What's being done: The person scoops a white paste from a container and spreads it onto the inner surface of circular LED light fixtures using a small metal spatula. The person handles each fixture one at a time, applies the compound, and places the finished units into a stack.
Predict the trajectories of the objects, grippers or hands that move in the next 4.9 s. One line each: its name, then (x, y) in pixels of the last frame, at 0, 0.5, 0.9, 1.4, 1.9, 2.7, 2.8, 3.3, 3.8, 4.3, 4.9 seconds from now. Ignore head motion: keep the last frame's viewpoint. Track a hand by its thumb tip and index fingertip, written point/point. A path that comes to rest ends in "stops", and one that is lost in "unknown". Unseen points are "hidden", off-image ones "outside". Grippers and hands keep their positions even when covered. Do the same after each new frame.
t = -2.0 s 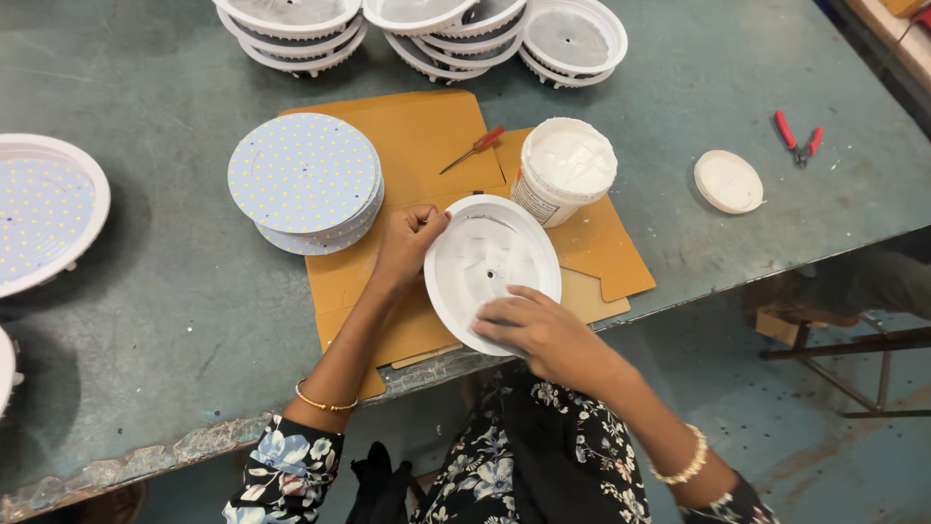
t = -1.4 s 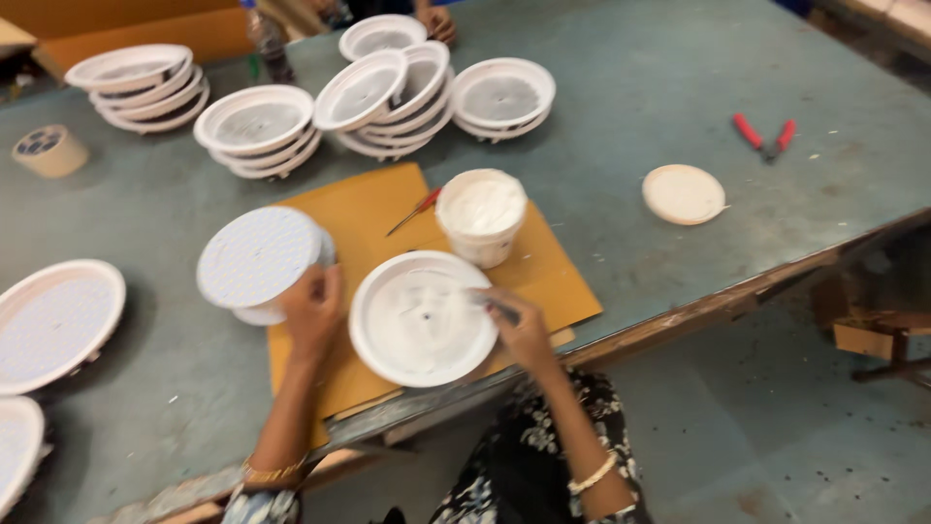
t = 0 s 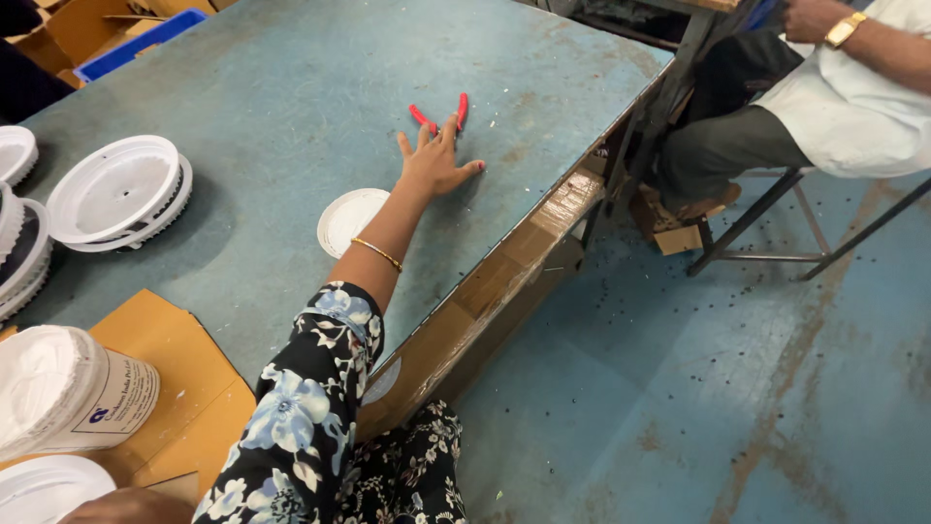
small metal spatula: hidden outside outside (339, 507) (299, 473) (85, 496) (80, 494) (18, 520) outside outside (4, 350)
red-handled cutting pliers: (441, 121) (395, 191) (281, 394) outside outside hidden hidden hidden hidden hidden hidden
round LED board with metal back: (145, 393) (145, 393) (145, 393) (145, 393) (145, 393) (145, 393) (145, 393) outside outside outside outside
left hand: (481, 168)/(449, 114) (465, 199)/(439, 137) (414, 255)/(426, 202) outside outside outside outside outside outside outside outside
right hand: (264, 407)/(267, 392) (269, 413)/(269, 388) (208, 457)/(202, 427) (332, 511)/(327, 486) (293, 479)/(287, 461) (79, 504)/(62, 491) (74, 507)/(66, 488) (6, 520)/outside outside outside outside

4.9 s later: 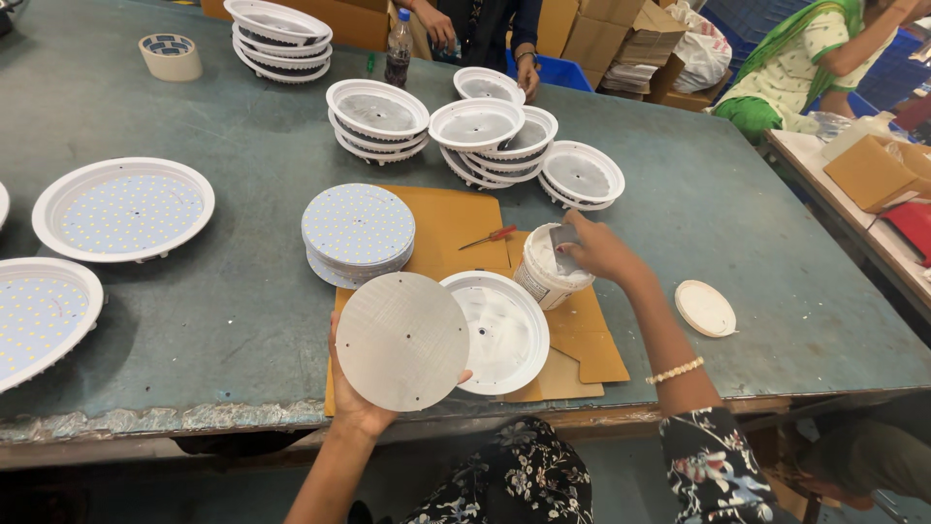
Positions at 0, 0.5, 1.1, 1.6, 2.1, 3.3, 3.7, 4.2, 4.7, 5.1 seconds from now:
small metal spatula: (564, 246) (587, 235) (489, 297) (552, 322) (553, 308) (522, 329) (509, 380) (535, 336) (544, 366) (530, 379)
round LED board with metal back: (403, 341) (436, 329) (474, 315) (487, 323) (509, 337) (507, 345) (498, 336) (495, 344) (492, 338) (498, 334)
left hand: (330, 317)/(398, 296) (373, 302)/(434, 287) (429, 302)/(469, 283) (434, 319)/(477, 298) (497, 348)/(511, 294) (475, 309)/(518, 312) (450, 295)/(502, 292) (453, 309)/(508, 311) (452, 321)/(493, 313) (484, 337)/(492, 293)
right hand: (561, 248)/(565, 224) (581, 235)/(590, 224) (497, 322)/(499, 286) (553, 326)/(549, 317) (543, 310)/(540, 306) (532, 335)/(517, 310) (533, 405)/(507, 383) (544, 340)/(524, 315) (540, 370)/(530, 344) (520, 377)/(521, 366)

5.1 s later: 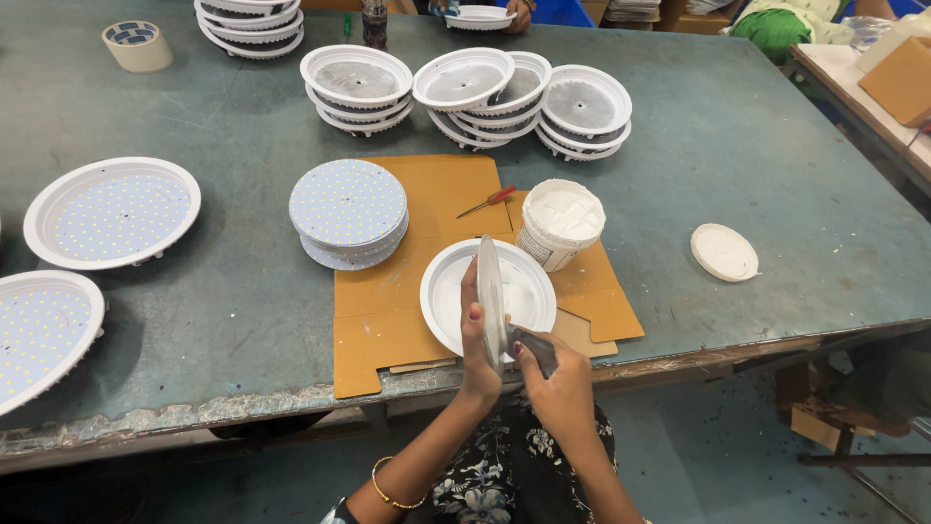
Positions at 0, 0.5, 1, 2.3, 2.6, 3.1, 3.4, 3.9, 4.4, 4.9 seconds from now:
small metal spatula: (529, 346) (559, 318) (522, 346) (523, 336) (483, 343) (605, 303) (603, 300) (602, 296) (609, 301) (600, 298)
round white light fixture housing: (487, 298) (487, 298) (487, 298) (487, 298) (487, 298) (487, 298) (487, 298) (488, 301) (187, 273) (94, 217)
round LED board with metal back: (490, 306) (495, 303) (485, 303) (486, 318) (487, 313) (463, 266) (488, 304) (488, 301) (185, 280) (93, 221)
left hand: (474, 311)/(482, 263) (494, 329)/(486, 255) (472, 319)/(479, 260) (438, 311)/(479, 287) (437, 305)/(483, 289) (441, 288)/(467, 244) (515, 355)/(520, 296) (436, 300)/(427, 285) (130, 327)/(122, 311) (59, 245)/(53, 252)
right hand: (519, 346)/(520, 335) (550, 319)/(547, 317) (515, 350)/(513, 332) (525, 342)/(506, 319) (495, 353)/(478, 318) (602, 306)/(599, 285) stops

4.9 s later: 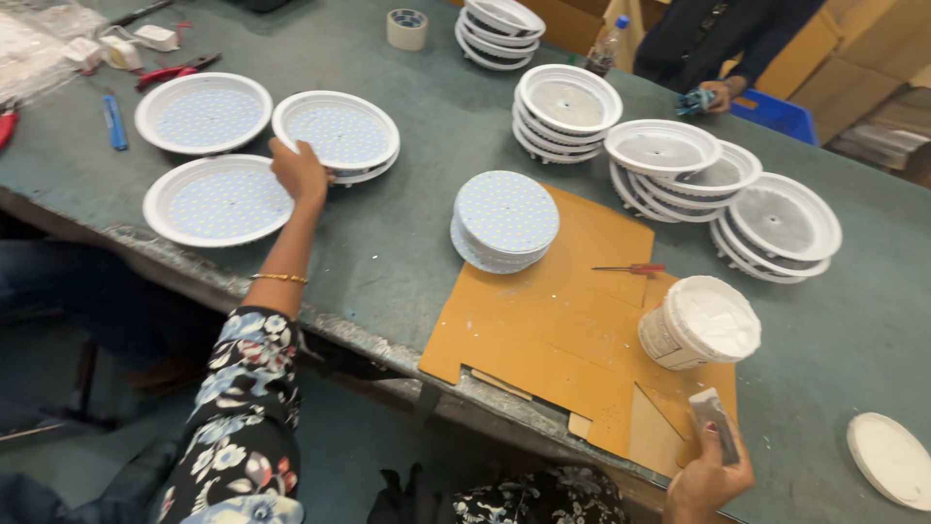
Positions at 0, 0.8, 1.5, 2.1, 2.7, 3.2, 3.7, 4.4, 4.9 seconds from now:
small metal spatula: (713, 422) (707, 423) (760, 434) (733, 334) (726, 319) (740, 322) (584, 351) (650, 390) (646, 366)
round LED board with metal back: (336, 134) (356, 133) stops
round white light fixture housing: (570, 99) (574, 88) (615, 250) (573, 363) (570, 364) (568, 368) (571, 376) (598, 390) (615, 391)
left hand: (301, 140)/(294, 144) (580, 122)/(563, 109) (584, 298)/(576, 271) (517, 375)/(505, 336) (529, 314)/(522, 309) (534, 309)/(515, 331) (536, 313)/(515, 338) (574, 344)/(549, 366) (615, 354)/(584, 366)
right hand: (709, 425)/(723, 413) (704, 427)/(715, 413) (759, 435)/(780, 420) (741, 341)/(726, 328) (721, 326)/(736, 295) (731, 321)/(742, 304) (585, 395)/(581, 349) (652, 379)/(650, 401) (635, 365)/(637, 351)

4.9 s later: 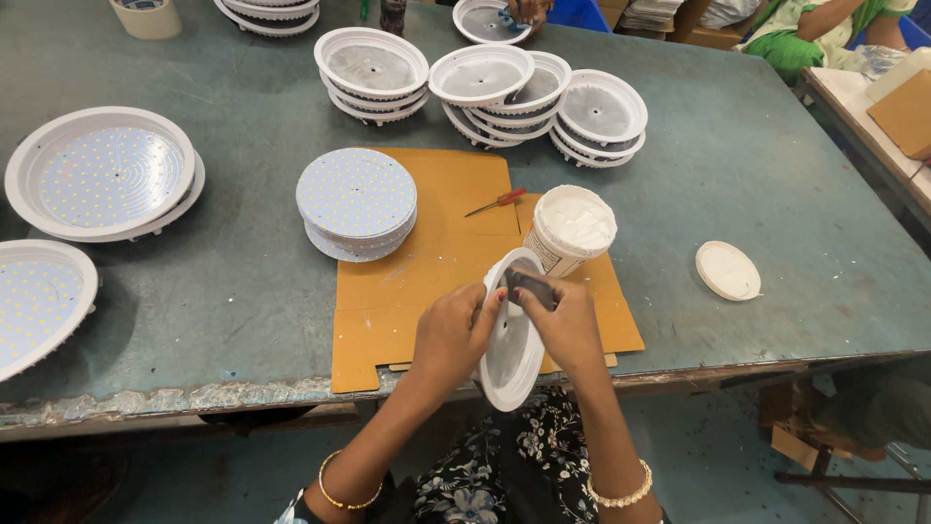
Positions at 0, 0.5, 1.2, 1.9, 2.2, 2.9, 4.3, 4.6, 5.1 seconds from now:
small metal spatula: (531, 288) (493, 347) (541, 343) (552, 314) (535, 370) (542, 341) (512, 374) (528, 310) (549, 341)
left hand: (499, 293)/(478, 315) (480, 261)/(470, 287) (495, 279)/(479, 311) (497, 309)/(484, 337) (488, 302)/(473, 330) (486, 310)/(472, 336) (477, 297)/(462, 324) stops
right hand: (522, 292)/(519, 277) (515, 364)/(484, 341) (545, 353)/(531, 328) (550, 322)/(543, 307) (538, 377)/(521, 353) (539, 341)/(541, 331) (514, 371)/(498, 350) (533, 316)/(521, 295) (544, 346)/(534, 327)

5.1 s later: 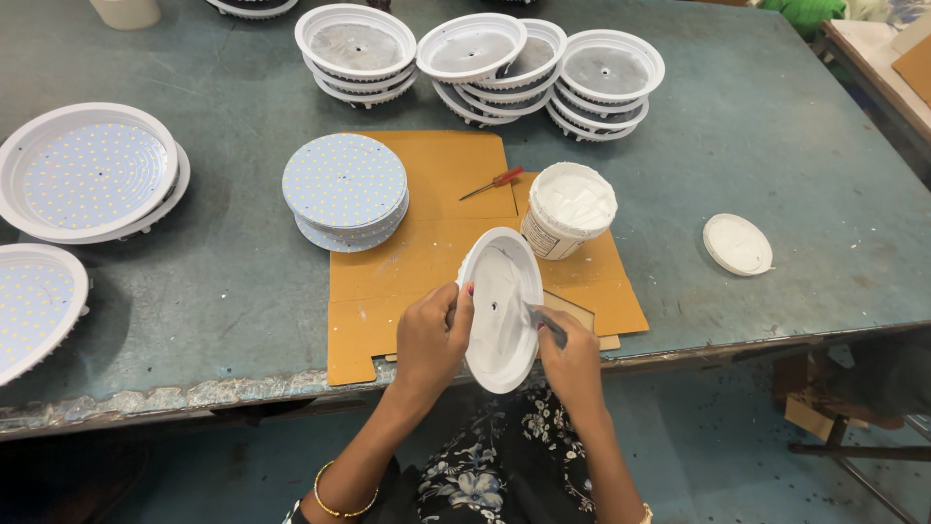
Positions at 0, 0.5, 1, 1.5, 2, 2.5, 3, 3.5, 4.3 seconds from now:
small metal spatula: (547, 325) (494, 349) (487, 358) (519, 298) (586, 200) (567, 187) (580, 183) (540, 218) (513, 299)
round white light fixture housing: (498, 309) (495, 306) (480, 305) (479, 303) (473, 320) stops
round LED board with metal back: (343, 179) (343, 179) (343, 179) (343, 179) (343, 179) (344, 177) (333, 170) (435, 277) (461, 285)
left hand: (470, 290)/(455, 317) (462, 296)/(450, 319) (437, 276)/(428, 310) (433, 275)/(423, 309) (397, 255)/(317, 207) (400, 197)/(336, 131) (392, 181)/(319, 115) (363, 271)/(440, 235) (391, 287)/(453, 265)
right hand: (542, 330)/(531, 311) (491, 349)/(488, 331) (512, 370)/(474, 355) (522, 303)/(509, 290) (587, 209)/(582, 191) (562, 192)/(576, 157) (573, 179)/(589, 168) (557, 217)/(540, 206) (519, 309)/(510, 290)

